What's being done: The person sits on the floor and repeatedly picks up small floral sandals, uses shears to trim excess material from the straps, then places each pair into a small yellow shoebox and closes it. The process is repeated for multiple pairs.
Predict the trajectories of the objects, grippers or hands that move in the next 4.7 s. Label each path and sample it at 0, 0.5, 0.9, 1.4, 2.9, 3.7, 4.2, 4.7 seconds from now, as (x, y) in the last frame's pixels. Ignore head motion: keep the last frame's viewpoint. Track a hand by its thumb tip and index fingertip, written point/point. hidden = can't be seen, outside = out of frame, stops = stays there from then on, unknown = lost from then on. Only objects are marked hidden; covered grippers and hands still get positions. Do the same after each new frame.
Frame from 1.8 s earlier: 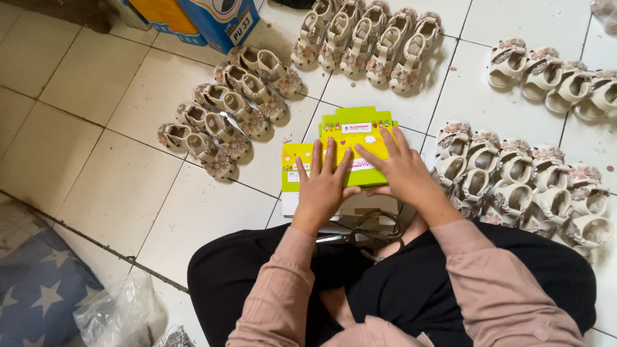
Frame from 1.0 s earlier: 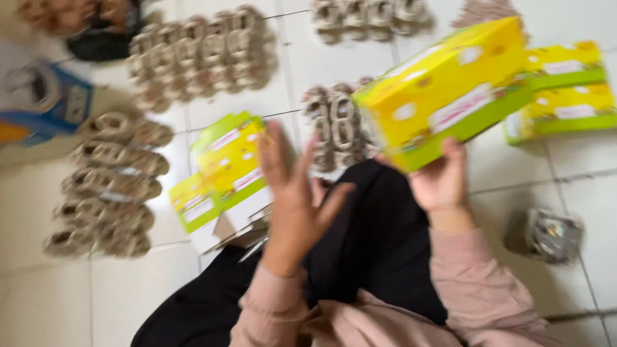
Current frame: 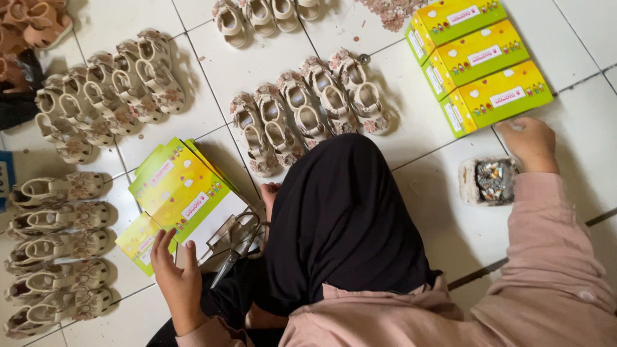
small square ashtray: (489, 181) (502, 209) hidden hidden hidden hidden hidden hidden
yellow and green folding shoebox: (183, 200) (183, 200) (183, 200) (183, 200) (200, 195) (145, 201) (173, 233) (191, 220)
left hand: (191, 242)/(173, 229) (190, 240)/(172, 227) (191, 239)/(173, 227) (190, 242)/(170, 232) (199, 248)/(158, 251) (198, 243)/(196, 227) (220, 251)/(129, 251) (192, 230)/(135, 240)
right hand: (493, 124)/(511, 122) (488, 216)/(529, 177) outside/(575, 328) (538, 323)/(558, 308) (252, 172)/(254, 157) (230, 180)/(221, 171) (145, 210)/(137, 217) (200, 189)/(191, 166)

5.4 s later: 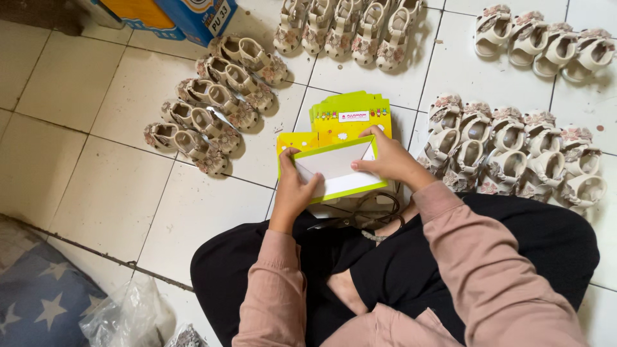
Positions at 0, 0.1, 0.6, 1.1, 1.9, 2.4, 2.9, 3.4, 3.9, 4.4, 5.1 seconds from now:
yellow and green folding shoebox: (335, 170) (336, 168) (333, 153) (328, 160) (332, 160) (305, 132) stops
cream floral sandal: (525, 40) (525, 40) (525, 40) (525, 40) (522, 52) (493, 41) (325, 189) (302, 163) (297, 178) (273, 182) (280, 185)
cream floral sandal: (555, 51) (555, 51) (555, 51) (555, 51) (559, 56) (529, 52) (402, 170) (373, 149) stops
large metal shears: (361, 217) (361, 217) (361, 217) (361, 217) (361, 217) (361, 217) (361, 217) (361, 217) (360, 215) (410, 214) (366, 253)
left hand: (319, 175)/(295, 152) (319, 172)/(295, 150) (316, 168)/(290, 135) (302, 171)/(287, 145) (254, 171)/(257, 163) (268, 175)/(271, 169) (301, 185)/(327, 167) (275, 159)/(310, 144) (276, 186)/(316, 153) (277, 201)/(283, 149) (296, 209)/(288, 154)
right hand: (354, 166)/(363, 138) (353, 165)/(364, 136) (361, 176)/(364, 166) (318, 172)/(326, 170) (507, 85)/(520, 76) (516, 67)/(519, 73) (429, 178)/(427, 170) (389, 173)/(373, 168) (383, 220)/(369, 202) (412, 221)/(397, 204) (397, 292)/(360, 244)

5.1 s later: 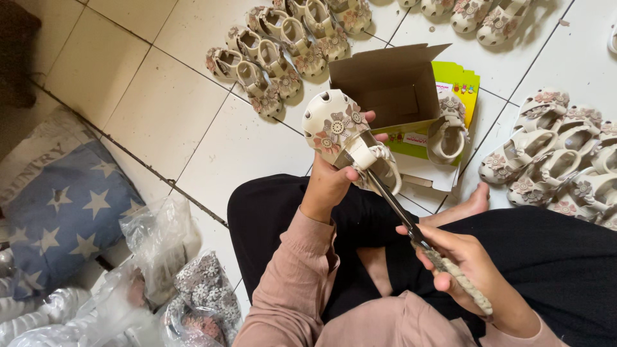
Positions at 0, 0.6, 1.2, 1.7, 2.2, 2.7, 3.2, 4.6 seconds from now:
cream floral sandal: (349, 141) (350, 140) (354, 137) (363, 146) (371, 157) (370, 157) (367, 153) (363, 151)
large metal shears: (419, 237) (419, 235) (426, 232) (484, 146) (446, 200) (443, 201) (441, 200) (437, 200)
left hand: (355, 171)/(356, 111) (360, 170)/(352, 110) (356, 168)/(354, 110) (342, 161)/(370, 119) (350, 163)/(384, 133) (353, 163)/(383, 136) (358, 158)/(377, 131) (356, 155)/(370, 129)
right hand: (443, 286)/(404, 226) (429, 285)/(410, 222) (430, 276)/(410, 224) (454, 150)/(484, 141) (425, 226)/(446, 185) (423, 228)/(444, 188) (426, 221)/(444, 183) (417, 218)/(437, 184)

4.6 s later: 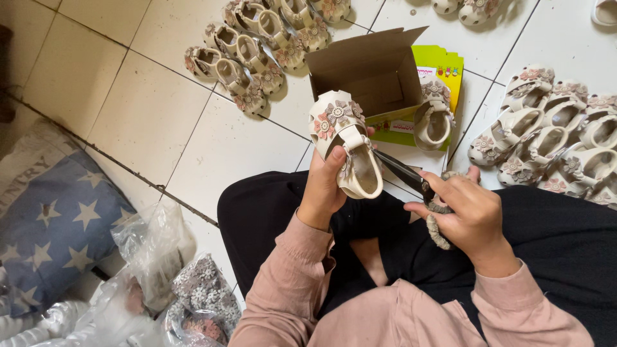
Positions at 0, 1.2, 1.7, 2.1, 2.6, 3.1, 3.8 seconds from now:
cream floral sandal: (345, 144) (398, 154) (393, 127) (391, 130) (387, 136) stops
cream floral sandal: (434, 114) (438, 115) (461, 107) (381, 142) (336, 130) (333, 131) (342, 136)
large metal shears: (424, 188) (471, 117) (519, 123) (456, 162) (417, 197) (466, 138) (431, 126)
left hand: (340, 148)/(354, 120) (410, 169)/(384, 126) (398, 148)/(378, 119) (368, 142)/(373, 109) (311, 143)/(344, 102) (304, 139)/(344, 102) (311, 143)/(351, 102)
right hand: (408, 207)/(425, 171) (452, 127)/(470, 113) (479, 129)/(505, 118) (431, 179)/(436, 156) (436, 219)/(405, 199) (452, 156)/(467, 136) (417, 180)/(417, 173)

